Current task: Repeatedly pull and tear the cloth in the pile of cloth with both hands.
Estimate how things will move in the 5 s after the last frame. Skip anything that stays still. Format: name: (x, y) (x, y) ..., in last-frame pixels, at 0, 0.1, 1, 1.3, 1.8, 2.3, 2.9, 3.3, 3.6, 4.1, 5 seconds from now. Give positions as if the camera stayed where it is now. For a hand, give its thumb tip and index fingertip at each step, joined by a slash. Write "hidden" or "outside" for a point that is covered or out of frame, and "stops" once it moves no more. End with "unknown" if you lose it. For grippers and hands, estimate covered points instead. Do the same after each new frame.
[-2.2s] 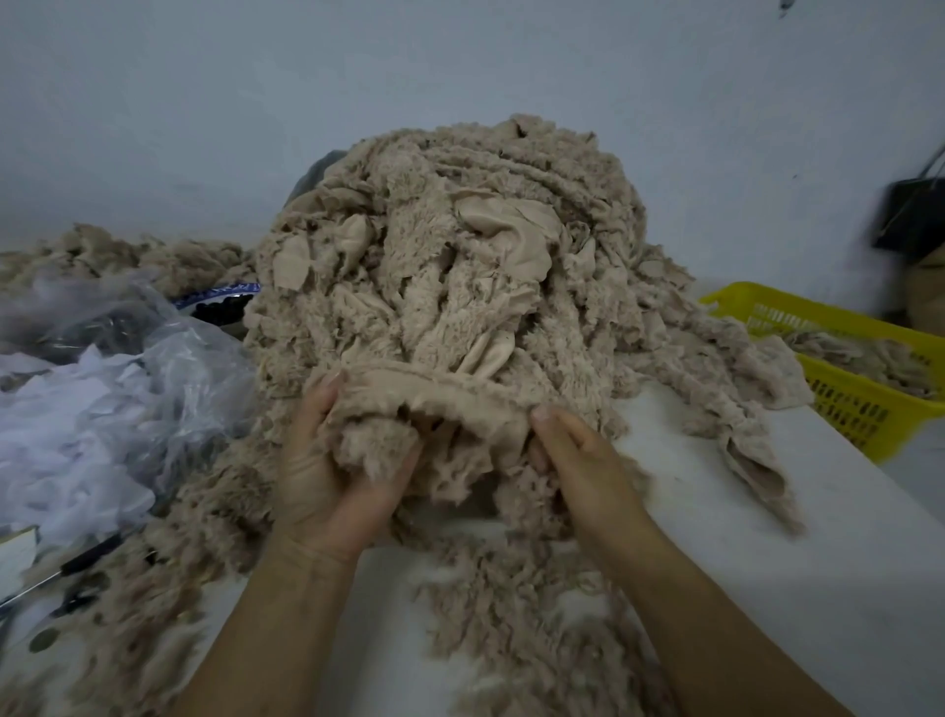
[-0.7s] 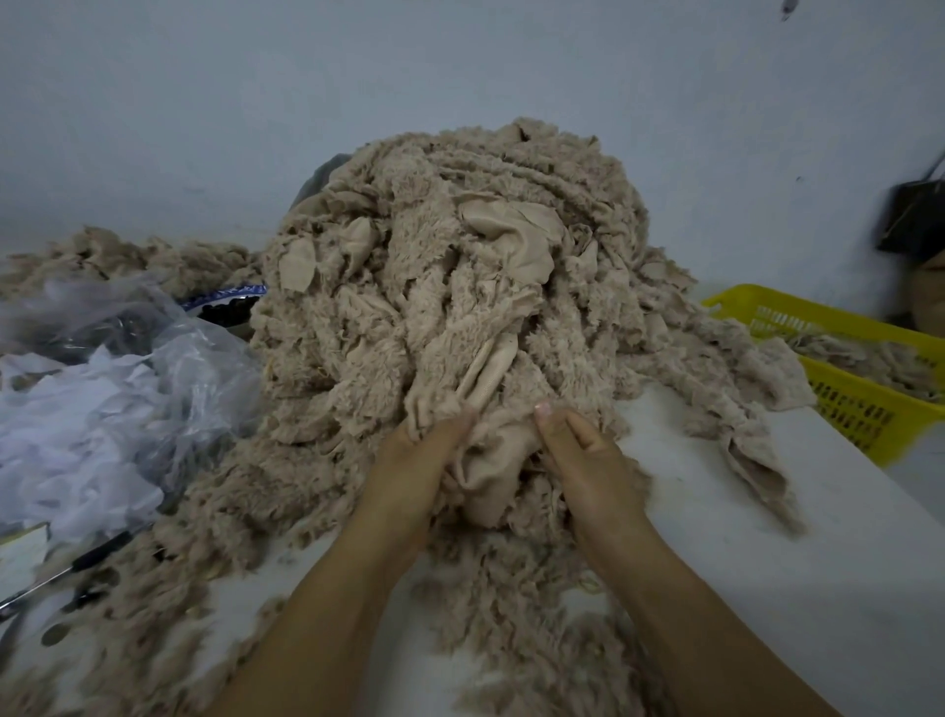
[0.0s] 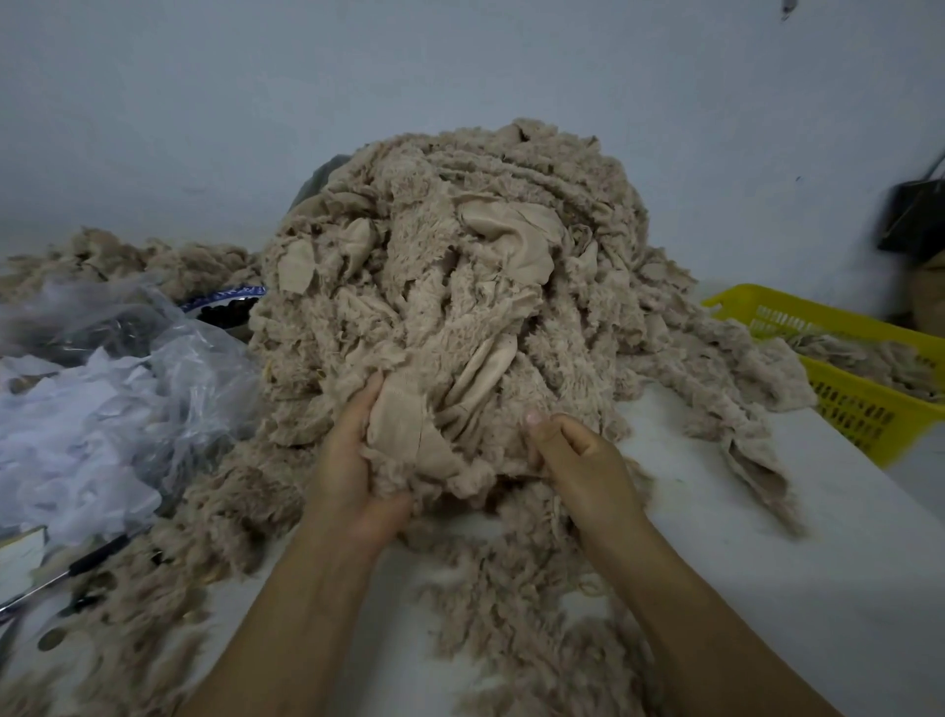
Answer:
beige plush cloth piece: (436, 444) (435, 449) (516, 450) (685, 320) hidden hidden hidden hidden hidden hidden hidden
beige plush cloth piece: hidden hidden hidden hidden (512, 439) (524, 437) (519, 434) (532, 439) (523, 449) (478, 439) (490, 432)
left hand: (397, 377)/(429, 363) (411, 383)/(448, 373) (498, 413)/(524, 410) (520, 422)/(525, 394) (426, 405)/(439, 386) (384, 367)/(417, 351) (360, 384)/(358, 407) (548, 470)/(533, 456) (501, 431)/(519, 446) (420, 409)/(456, 394) (409, 389)/(432, 390)
right hand: (527, 412)/(531, 464) (509, 423)/(492, 434) (462, 460)/(453, 438) (728, 362)/(653, 352) (553, 415)/(552, 421) (567, 409)/(563, 429) (577, 420)/(554, 430) (556, 402)/(548, 382) (580, 392)/(581, 384) (631, 389)/(624, 382) (570, 392)/(569, 371)

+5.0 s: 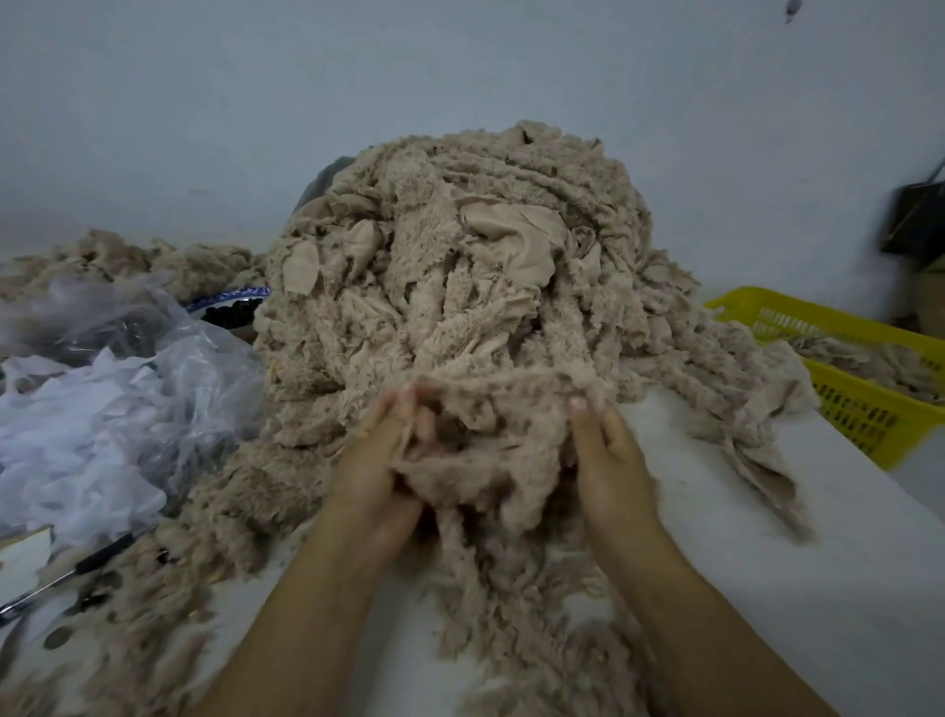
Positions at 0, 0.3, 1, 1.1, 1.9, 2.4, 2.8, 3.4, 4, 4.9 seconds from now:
beige plush cloth piece: (495, 436) (507, 443) (525, 424) (501, 418) (792, 407) stops
beige plush cloth piece: hidden hidden hidden hidden (514, 455) (516, 448) (517, 440) (506, 454) (483, 453) (443, 421)
left hand: (413, 392)/(436, 394) (332, 384)/(351, 384) (514, 441)/(535, 419) (499, 429)/(519, 421) (481, 443)/(478, 428) (383, 394)/(400, 404) (570, 495)/(567, 514) (420, 394)/(442, 438) (473, 405)/(495, 412) (377, 397)/(394, 367)
right hand: (574, 395)/(573, 374) (641, 384)/(615, 372) (522, 427)/(516, 418) (512, 434)/(518, 395) (563, 402)/(548, 405) (563, 402)/(558, 465) (516, 424)/(509, 455) (545, 401)/(519, 406) (468, 522)/(457, 526) (583, 391)/(570, 434)

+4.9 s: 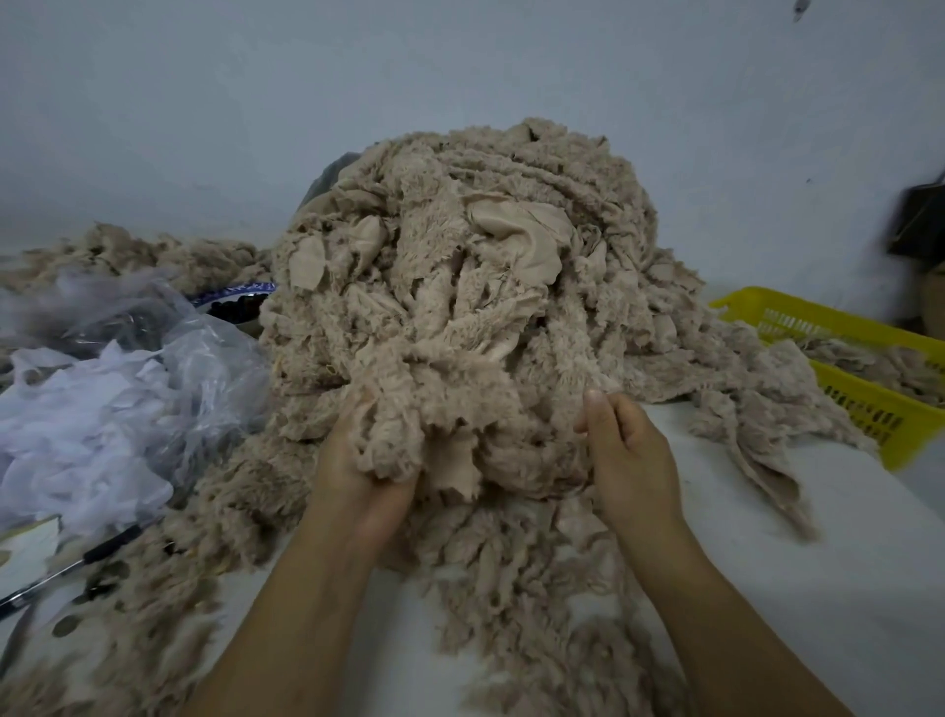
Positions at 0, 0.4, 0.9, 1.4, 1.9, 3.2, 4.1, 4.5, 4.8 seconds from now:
beige plush cloth piece: (450, 414) (432, 415) (427, 418) (703, 324) (746, 386) (746, 386) hidden hidden hidden
beige plush cloth piece: hidden hidden hidden hidden (531, 422) (502, 457) (730, 372) (786, 450) (786, 450)
beige plush cloth piece: hidden hidden hidden hidden hidden hidden hidden (529, 447) (519, 416)
left hand: (384, 390)/(401, 361) (406, 396)/(426, 384) (395, 391)/(423, 378) (449, 383)/(453, 372) (566, 483)/(565, 493) (488, 410)/(499, 420) (524, 460)/(522, 430) (507, 428)/(516, 446) (392, 393)/(406, 405)
right hand: (588, 387)/(575, 429) (483, 445)/(493, 482) (573, 404)/(515, 458) (712, 353)/(637, 344) (528, 411)/(497, 422) (540, 409)/(513, 383) (735, 374)/(668, 356) (542, 423)/(545, 430) (623, 395)/(610, 385)

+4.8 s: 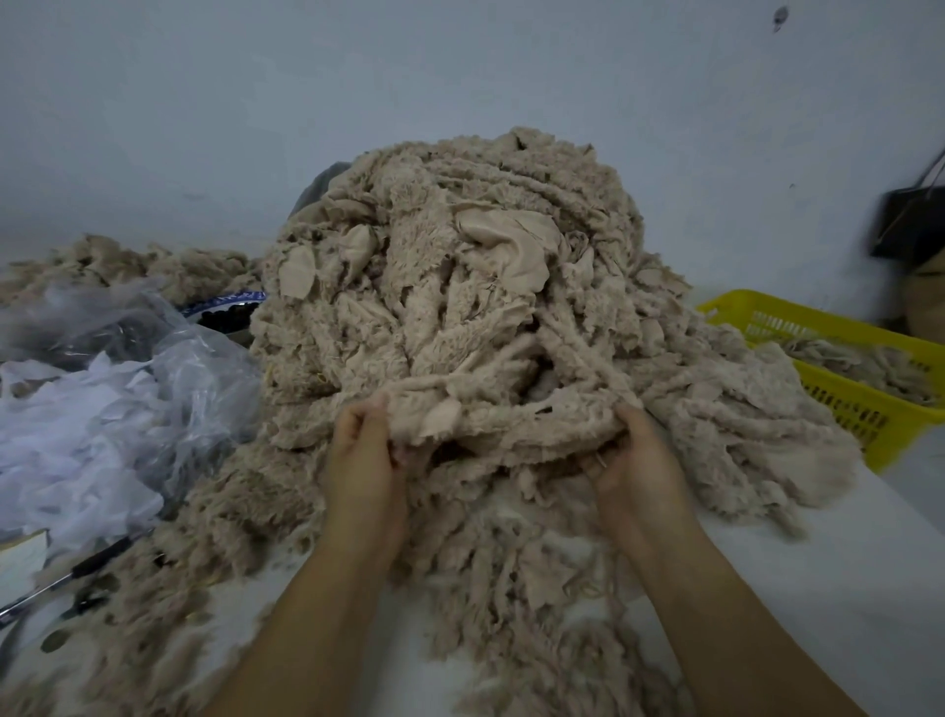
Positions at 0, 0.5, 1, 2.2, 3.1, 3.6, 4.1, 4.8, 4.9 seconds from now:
beige plush cloth piece: (509, 421) (527, 419) (507, 416) (517, 435) (502, 473) (530, 458) (498, 446) (505, 436) (512, 440)
left hand: (383, 400)/(397, 413) (544, 443)/(542, 417) (375, 400)/(377, 407) (485, 407)/(537, 436) (505, 448)/(516, 445) (542, 512)/(522, 529) (451, 414)/(472, 443) (457, 403)/(488, 405) (459, 405)/(491, 407)
right hand: (612, 399)/(598, 389) (522, 440)/(502, 439) (567, 413)/(549, 400) (532, 444)/(525, 457) (516, 427)/(491, 423) (536, 420)/(510, 424) (571, 411)/(550, 410) (580, 391)/(542, 394) (574, 387)/(516, 394)

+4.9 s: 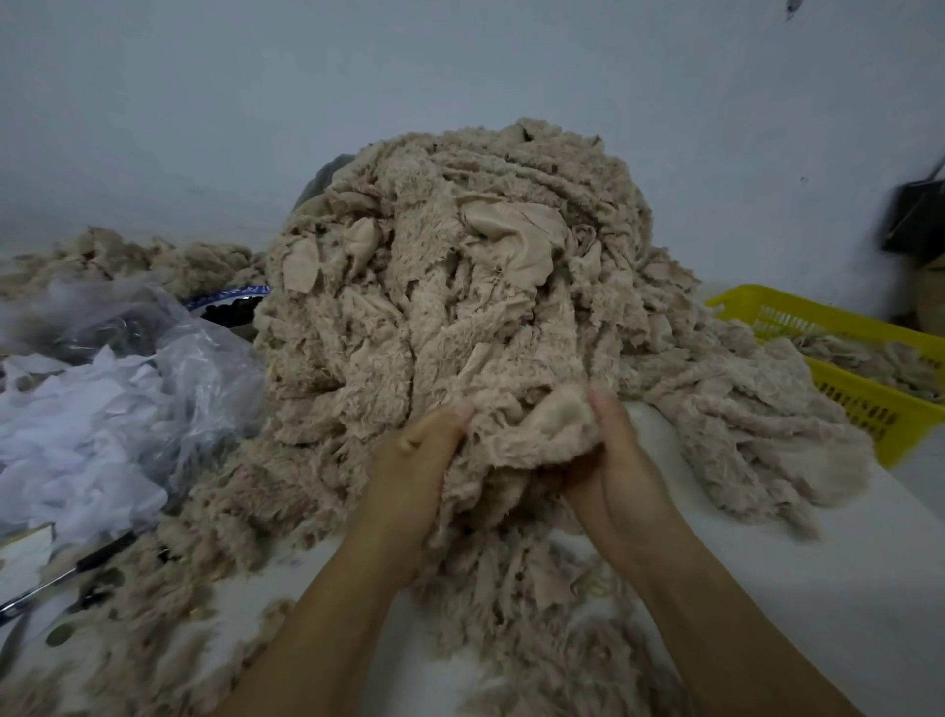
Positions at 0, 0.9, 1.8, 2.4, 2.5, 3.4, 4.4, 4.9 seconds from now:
beige plush cloth piece: (517, 436) (516, 413) (476, 405) (527, 433) (519, 425) (734, 381) stops
beige plush cloth piece: hidden hidden hidden hidden hidden hidden (524, 423) (494, 406)
left hand: (464, 400)/(496, 402) (534, 442)/(517, 415) (430, 387)/(448, 380) (551, 457)/(541, 441) (514, 435)/(507, 436) (440, 387)/(440, 353) (487, 425)/(472, 463) (429, 402)/(407, 372)
right hand: (581, 383)/(521, 389) (543, 408)/(549, 389) (497, 452)/(481, 445) (558, 417)/(525, 399) (553, 411)/(528, 405) (675, 388)/(590, 381) (605, 394)/(584, 397) (589, 394)/(574, 398)

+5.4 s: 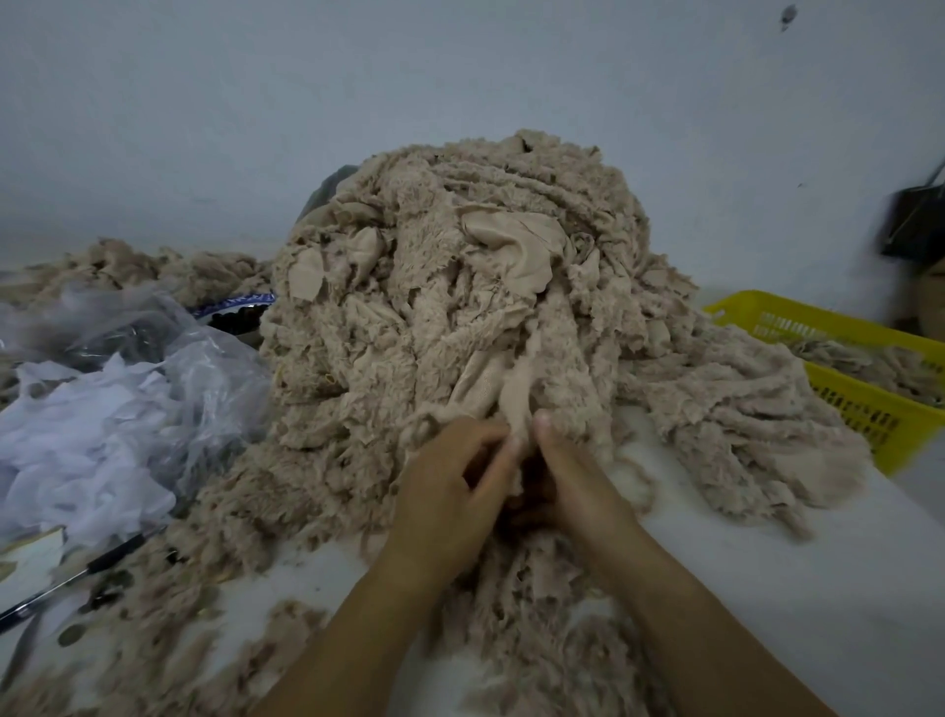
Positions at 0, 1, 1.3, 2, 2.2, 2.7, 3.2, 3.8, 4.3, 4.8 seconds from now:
beige plush cloth piece: (517, 414) (544, 430) (520, 422) (505, 476) (506, 474) (551, 445) (505, 479) (549, 431) (533, 435) (579, 433)
left hand: (517, 437)/(516, 442) (435, 404)/(445, 416) (358, 399)/(366, 382) (482, 424)/(494, 458) (464, 408)/(490, 451) (364, 390)/(411, 412) (483, 413)/(504, 452) (529, 442)/(531, 422) (440, 398)/(466, 419) (432, 390)/(419, 378)
right hand: (531, 407)/(489, 439) (605, 387)/(579, 383) (599, 399)/(589, 395) (495, 443)/(490, 477) (506, 431)/(492, 459) (568, 399)/(531, 398) (505, 437)/(498, 464) (569, 394)/(524, 385) (597, 389)/(562, 383) (629, 379)/(596, 388)

